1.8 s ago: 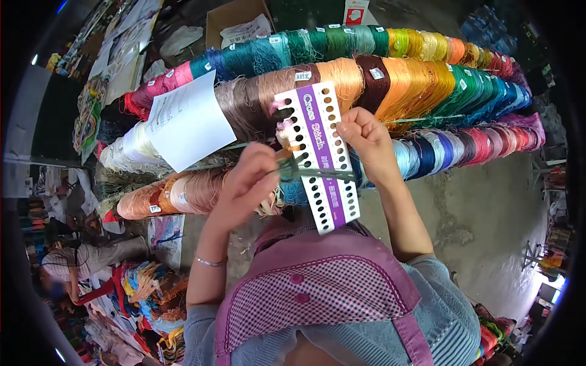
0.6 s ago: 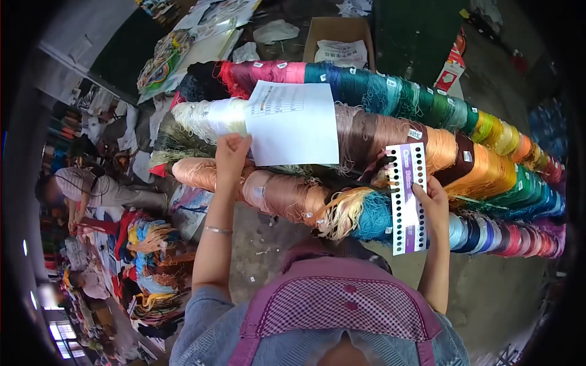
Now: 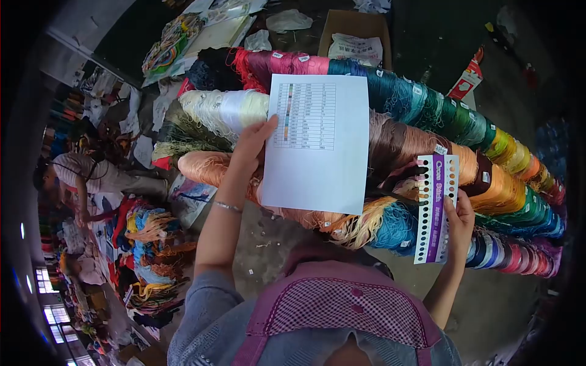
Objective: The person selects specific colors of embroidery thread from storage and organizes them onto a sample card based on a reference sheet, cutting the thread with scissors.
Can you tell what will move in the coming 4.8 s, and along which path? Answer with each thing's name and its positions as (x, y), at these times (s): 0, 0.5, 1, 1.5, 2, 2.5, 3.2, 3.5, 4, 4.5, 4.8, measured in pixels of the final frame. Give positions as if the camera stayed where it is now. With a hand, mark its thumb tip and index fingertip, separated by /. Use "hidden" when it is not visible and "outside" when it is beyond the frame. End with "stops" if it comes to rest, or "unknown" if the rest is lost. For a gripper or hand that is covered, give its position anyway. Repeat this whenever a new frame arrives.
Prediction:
white and purple thread sample card: (437, 209) (477, 271) (501, 335) (449, 190) (421, 201) (439, 201) stops
printed paper reference sheet: (317, 144) (316, 147) (348, 165) (355, 165) (353, 169) (363, 161) stops
dark green thread bundle: hidden hidden (430, 310) (407, 231) hidden hidden hidden hidden hidden hidden hidden
dark blue-gray thread bundle: hidden hidden hidden hidden hidden (190, 78) (197, 66) (197, 54) (226, 49) (200, 69) (176, 91)
left hand: (277, 122)/(283, 126) (272, 133)/(278, 128) (303, 155)/(310, 145) (324, 148)/(328, 148) (188, 106)/(193, 104) (186, 86)/(183, 81) (194, 69)/(195, 66) (196, 68)/(196, 65) (191, 67)/(191, 64) (166, 66)/(167, 57) (145, 87)/(188, 80)
right hand: (448, 200)/(447, 191) (509, 290)/(511, 276) unknown

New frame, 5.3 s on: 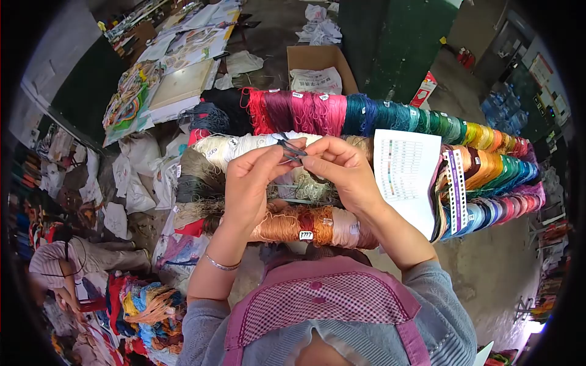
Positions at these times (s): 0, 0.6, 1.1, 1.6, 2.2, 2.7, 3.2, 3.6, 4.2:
dark blue-gray thread bundle: (292, 150) (291, 154) (289, 143) (362, 165) (454, 192) (478, 207) (477, 208) (469, 200) (467, 206)
left hand: (276, 147)/(294, 145) (271, 153)/(287, 145) (271, 141)/(290, 134) (339, 212)/(346, 196) (452, 195)/(447, 199) (453, 199)/(451, 194) (452, 196)/(450, 195) (456, 192)/(454, 190) (465, 209)/(463, 204)
right hand: (310, 161)/(306, 154) (307, 157)/(302, 154) (289, 163)/(284, 157) (374, 183)/(362, 181) (546, 195)/(544, 190) (457, 194)/(456, 191) (456, 201)/(459, 192) (458, 200)/(460, 192) (465, 197)/(462, 193)

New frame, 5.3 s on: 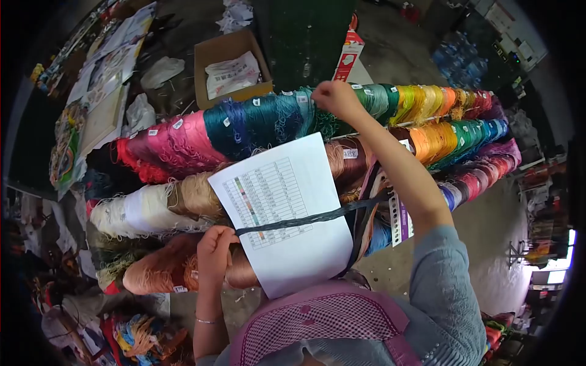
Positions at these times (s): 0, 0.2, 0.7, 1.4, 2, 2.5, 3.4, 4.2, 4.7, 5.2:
dark blue-gray thread bundle: (298, 221) (299, 224) (300, 216) (302, 213) (305, 213) (303, 213) (312, 216) stops
light teal thread strand: hidden hidden (310, 87) (302, 89) (306, 87) (307, 88) (478, 124) (377, 203) (419, 196) (389, 214)
left hand: (232, 232)/(235, 231) (237, 233)/(238, 228) (240, 232)/(236, 225) (220, 225)/(213, 216) (218, 224)/(212, 216) (217, 225)/(211, 215) (274, 249)/(278, 238) (384, 221)/(384, 210) (387, 221)/(386, 222) (396, 240)/(386, 234)
right hand: (312, 97)/(317, 100) (300, 91)/(311, 95) (310, 75)/(309, 74) (310, 97)/(312, 96) (319, 91)/(316, 90) (315, 99)/(316, 98) (534, 163)/(538, 161) (397, 216)/(398, 213) (392, 226)/(395, 215) (386, 232)/(405, 209)

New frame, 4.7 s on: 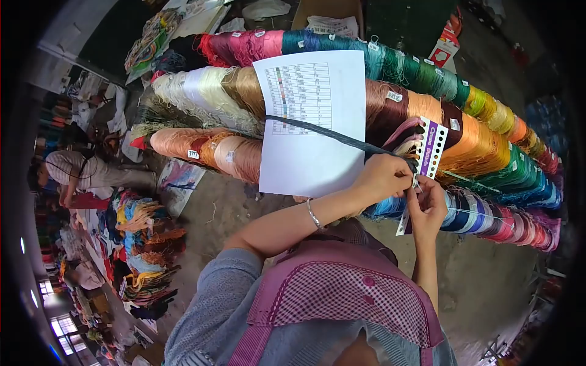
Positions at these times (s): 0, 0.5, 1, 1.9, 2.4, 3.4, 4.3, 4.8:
light teal thread strand: (453, 194) (417, 196) (337, 152) stops
pale green thread strand: hidden hidden hidden (403, 64) (407, 65) (559, 220) (419, 192) (414, 196)
left hand: (408, 180)/(407, 183) (407, 199)/(401, 189) (220, 117)/(217, 107) (234, 123)/(230, 112) (234, 123)/(232, 113) (349, 248)/(357, 223) (401, 206)/(410, 191) (408, 192)/(406, 191)
right hand: (411, 190)/(418, 182) (403, 194)/(430, 179) (415, 173)/(427, 164) (406, 61)/(408, 61) (411, 60)/(410, 61) unknown

